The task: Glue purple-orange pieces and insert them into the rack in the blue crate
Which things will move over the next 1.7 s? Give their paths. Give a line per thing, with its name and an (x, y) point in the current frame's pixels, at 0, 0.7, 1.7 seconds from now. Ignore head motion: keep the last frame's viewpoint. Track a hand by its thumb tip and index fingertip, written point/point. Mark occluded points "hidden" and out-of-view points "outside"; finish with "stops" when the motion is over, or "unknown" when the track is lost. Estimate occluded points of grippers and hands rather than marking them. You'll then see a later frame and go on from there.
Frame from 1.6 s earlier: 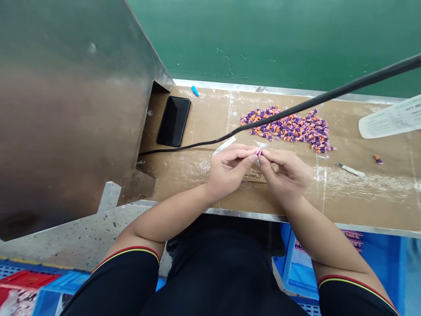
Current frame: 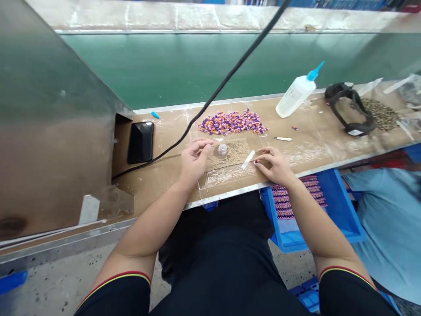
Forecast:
purple-orange piece: (254, 162) (325, 211) (329, 209)
right hand: (257, 163)/(255, 161) (326, 212)/(323, 211) (325, 211)/(324, 208)

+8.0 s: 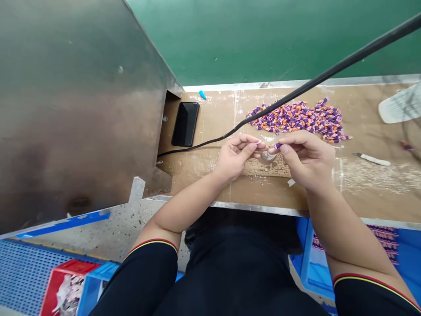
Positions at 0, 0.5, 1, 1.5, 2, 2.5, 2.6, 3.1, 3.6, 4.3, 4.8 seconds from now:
purple-orange piece: (277, 146) (272, 146) (271, 145) (262, 147) hidden hidden hidden (261, 146) (260, 147) (263, 148) (266, 146)
small pink piece: (261, 144) (257, 144) (257, 142) (256, 144) (248, 137) (252, 140) (252, 140) (255, 144) (258, 147) (260, 148) (265, 144)
left hand: (261, 145)/(259, 144) (265, 144)/(262, 140) (260, 142)/(257, 144) (258, 143)/(258, 147) (250, 136)/(250, 139) (254, 135)/(253, 141) (254, 135)/(253, 142) (256, 141)/(258, 145) (258, 145)/(261, 149) (257, 158)/(266, 148) (257, 162)/(270, 146)
right hand: (279, 146)/(277, 145) (273, 148)/(271, 146) (271, 148)/(268, 145) (259, 151)/(259, 149) (276, 148)/(271, 149) (272, 152)/(267, 155) (272, 151)/(267, 152) (260, 150)/(259, 148) (261, 150)/(259, 149) (263, 151)/(259, 149) (267, 149)/(261, 150)

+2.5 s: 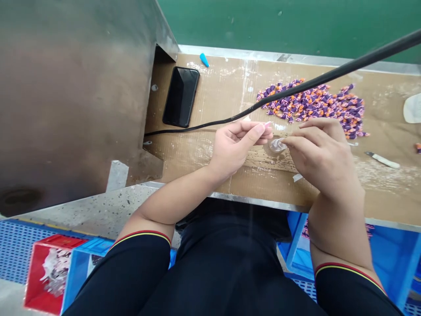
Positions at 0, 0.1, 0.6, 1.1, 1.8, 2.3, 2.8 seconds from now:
purple-orange piece: hidden hidden (279, 135) (277, 137) (282, 139) (287, 137) (318, 134)
small pink piece: (268, 126) (267, 127) (273, 132) (274, 136) (278, 137) (286, 133) (313, 133)
left hand: (274, 120)/(267, 128) (274, 121)/(267, 129) (278, 129)/(273, 133) (280, 133)/(276, 138) (272, 149)/(288, 139) (271, 154)/(297, 137) (265, 148)/(284, 123)
right hand: (284, 143)/(278, 146) (284, 142)/(280, 143) (276, 140)/(274, 138) (276, 140)/(274, 138) (280, 142)/(275, 139) (287, 140)/(281, 140) (316, 141)/(313, 132)

